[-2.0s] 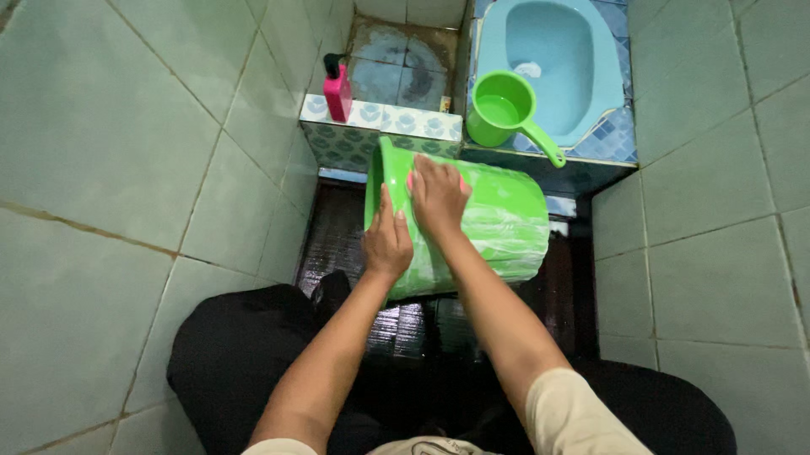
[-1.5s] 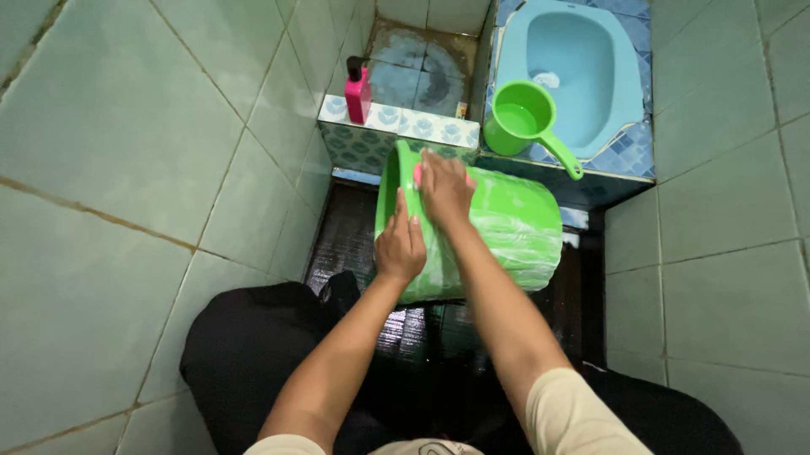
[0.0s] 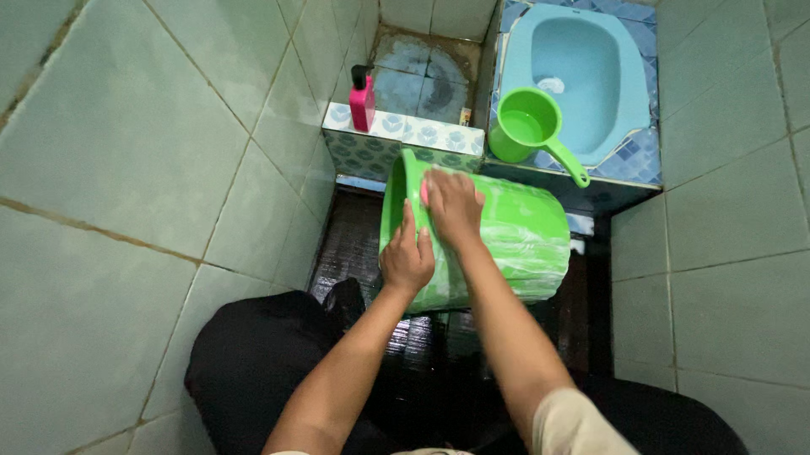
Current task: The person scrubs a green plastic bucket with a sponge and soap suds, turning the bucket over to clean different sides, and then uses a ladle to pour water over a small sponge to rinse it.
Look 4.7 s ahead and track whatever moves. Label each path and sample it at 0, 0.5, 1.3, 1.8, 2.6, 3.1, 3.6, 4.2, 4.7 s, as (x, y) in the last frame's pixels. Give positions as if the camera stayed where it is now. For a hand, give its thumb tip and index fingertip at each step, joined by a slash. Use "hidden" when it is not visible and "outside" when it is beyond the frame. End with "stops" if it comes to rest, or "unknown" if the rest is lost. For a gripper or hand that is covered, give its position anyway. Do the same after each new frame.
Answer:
green plastic bucket: (475, 234) (475, 235) (483, 239) (487, 245) (473, 258) (482, 257) (482, 251) stops
pink scrubbing sponge: (449, 193) (455, 171) (467, 243) (499, 251) (545, 266) (466, 266) (498, 263) (495, 264) (559, 262)
left hand: (426, 230)/(405, 199) (426, 229)/(405, 198) (428, 234)/(407, 201) (429, 231)/(407, 200) (427, 247)/(419, 228) (423, 234)/(407, 234) (420, 227)/(406, 230) stops
right hand: (431, 187)/(428, 174) (438, 160)/(438, 158) (443, 241)/(451, 224) (481, 241)/(489, 230) (518, 254)/(539, 244) (435, 271)/(445, 245) (473, 252)/(487, 236) (469, 255)/(483, 238) (538, 241)/(551, 234)

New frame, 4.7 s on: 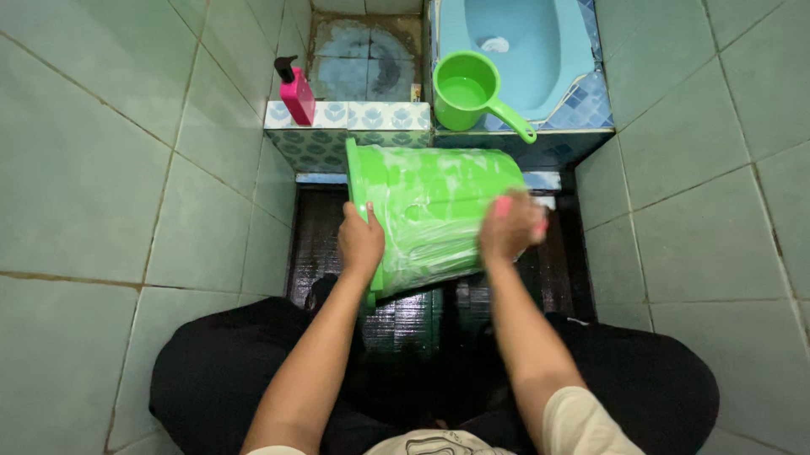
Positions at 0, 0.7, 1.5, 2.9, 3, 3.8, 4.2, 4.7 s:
green plastic bucket: (437, 217) (441, 214) (441, 217) (439, 214) (440, 213) (449, 210) stops
pink scrubbing sponge: (519, 216) (469, 211) (459, 217) (530, 201) (512, 201) (401, 178) (422, 207) (511, 218)
left hand: (370, 205)/(361, 213) (369, 203)/(360, 208) (369, 204)/(360, 210) (370, 211)/(360, 219) (372, 221)/(363, 227) (375, 232)/(366, 232) (380, 229)/(368, 230) (397, 236)/(358, 212)
right hand: (495, 199)/(507, 190) (448, 196)/(453, 189) (436, 207)/(439, 195) (499, 186)/(514, 176) (489, 183)/(503, 173) (383, 177)/(380, 157) (396, 205)/(404, 180) (495, 193)/(508, 193)

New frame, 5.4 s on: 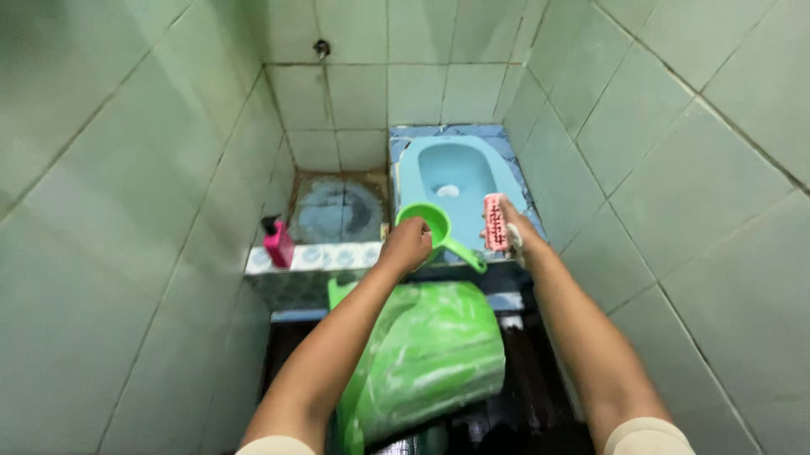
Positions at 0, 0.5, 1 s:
pink scrubbing sponge: (496, 222) (488, 220) (486, 192)
left hand: (427, 231)/(425, 230) (429, 224)/(426, 220) (484, 183)/(480, 181)
right hand: (504, 196)/(483, 215) (485, 202)/(481, 223) (483, 180)/(474, 188)

